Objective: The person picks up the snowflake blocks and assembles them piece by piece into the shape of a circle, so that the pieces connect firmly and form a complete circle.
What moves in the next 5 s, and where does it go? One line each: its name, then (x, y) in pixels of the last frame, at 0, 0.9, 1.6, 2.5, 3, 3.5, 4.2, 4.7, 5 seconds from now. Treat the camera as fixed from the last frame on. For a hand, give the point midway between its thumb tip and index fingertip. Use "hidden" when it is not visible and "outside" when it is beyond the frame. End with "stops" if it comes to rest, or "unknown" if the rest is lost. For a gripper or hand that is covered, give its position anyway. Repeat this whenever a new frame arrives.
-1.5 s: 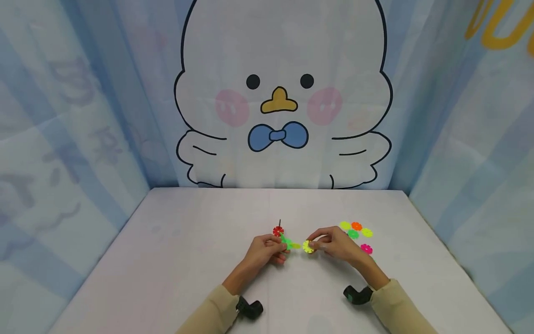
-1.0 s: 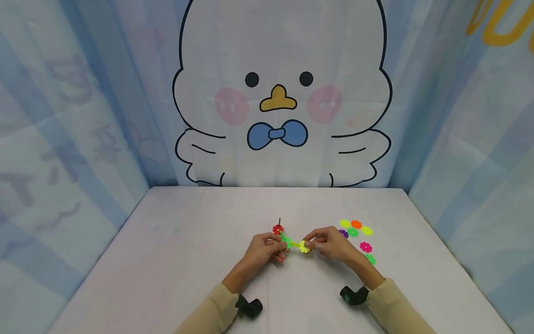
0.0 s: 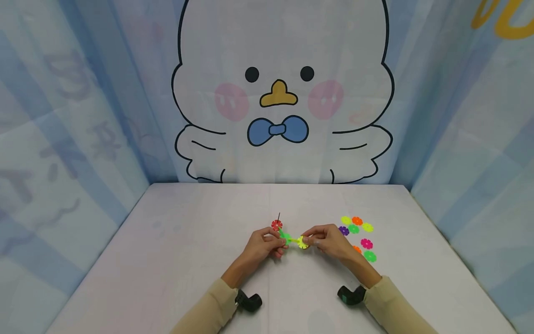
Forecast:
yellow snowflake block: (302, 242) (299, 240) (294, 245) stops
purple snowflake block: (344, 230) (344, 230) (344, 230) (344, 230) (343, 229) (341, 230) (335, 231) (314, 236) (304, 240)
right hand: (304, 237) (301, 236) (298, 241) (344, 229) (343, 227) (343, 228) (338, 231) (317, 235) (308, 239)

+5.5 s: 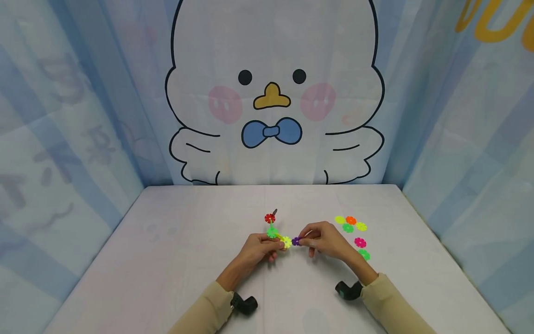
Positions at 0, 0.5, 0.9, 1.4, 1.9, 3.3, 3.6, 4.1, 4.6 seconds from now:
right hand: (300, 241) (298, 242) (296, 242) (295, 243) (295, 242) (294, 239) (299, 238) (335, 222) (352, 226)

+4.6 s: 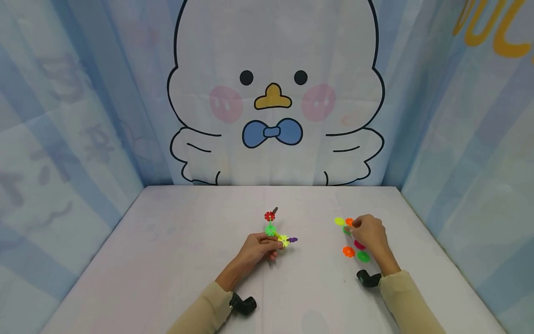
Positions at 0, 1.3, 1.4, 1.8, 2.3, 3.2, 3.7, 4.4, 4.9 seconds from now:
green snowflake block: (347, 229) (344, 230) (343, 229) (326, 228) (303, 240) (299, 243) (298, 244) (296, 246) (293, 250)
right hand: (351, 227) (347, 225) (346, 223) (328, 224) (305, 235) (301, 239) (300, 240) (299, 241) (298, 246)

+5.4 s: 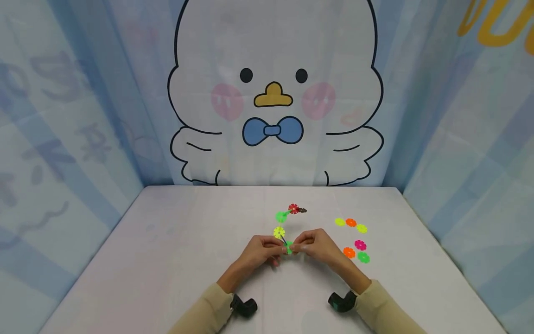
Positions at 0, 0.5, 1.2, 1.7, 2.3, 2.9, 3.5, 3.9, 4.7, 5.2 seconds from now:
orange snowflake block: (349, 252) (349, 252) (349, 251) (344, 248) (302, 241) (298, 244) (296, 242) stops
right hand: (293, 246) (329, 243) (349, 251) (346, 246) (305, 239) (301, 243) (300, 243) (298, 242) (296, 244) (313, 235)

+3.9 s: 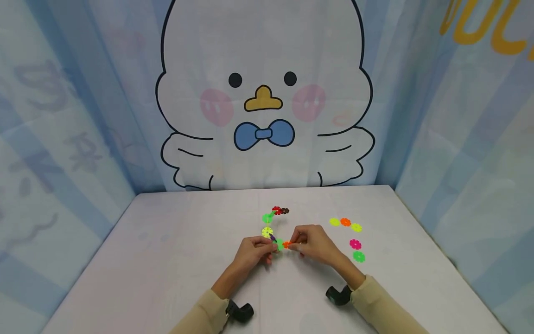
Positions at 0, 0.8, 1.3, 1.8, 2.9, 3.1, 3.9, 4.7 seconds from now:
pink snowflake block: (355, 244) (355, 244) (355, 244) (355, 244) (355, 243) (356, 242) (317, 242) (299, 248)
right hand: (291, 246) (290, 247) (307, 238) (351, 236) (357, 242) (357, 241) (319, 241) (302, 245)

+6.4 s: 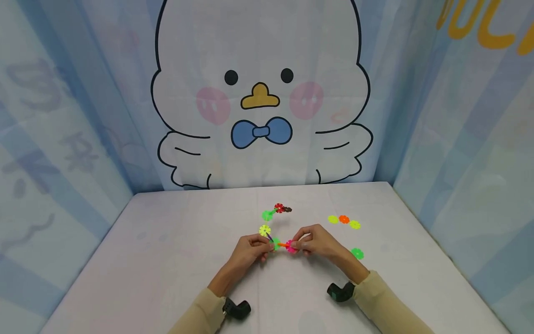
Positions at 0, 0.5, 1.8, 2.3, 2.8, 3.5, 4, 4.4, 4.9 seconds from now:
multicolored chain of snowflake blocks: (268, 214) (275, 211) stops
yellow snowflake block: (264, 230) (268, 224) (268, 215) stops
purple snowflake block: (270, 238) (271, 231) (268, 224) stops
green snowflake block: (275, 244) (275, 240) (268, 232) stops
orange snowflake block: (283, 245) (281, 242) (274, 236) stops
pink snowflake block: (291, 246) (289, 245) (280, 243) stops
yellow snowflake block: (355, 225) (355, 225) (355, 225) (355, 225) (353, 223) (346, 224) (304, 237) (292, 239) (290, 239)
right hand: (293, 243) (293, 242) (343, 218) (355, 223) (355, 223) (347, 222) (307, 236) (297, 239) (294, 240)

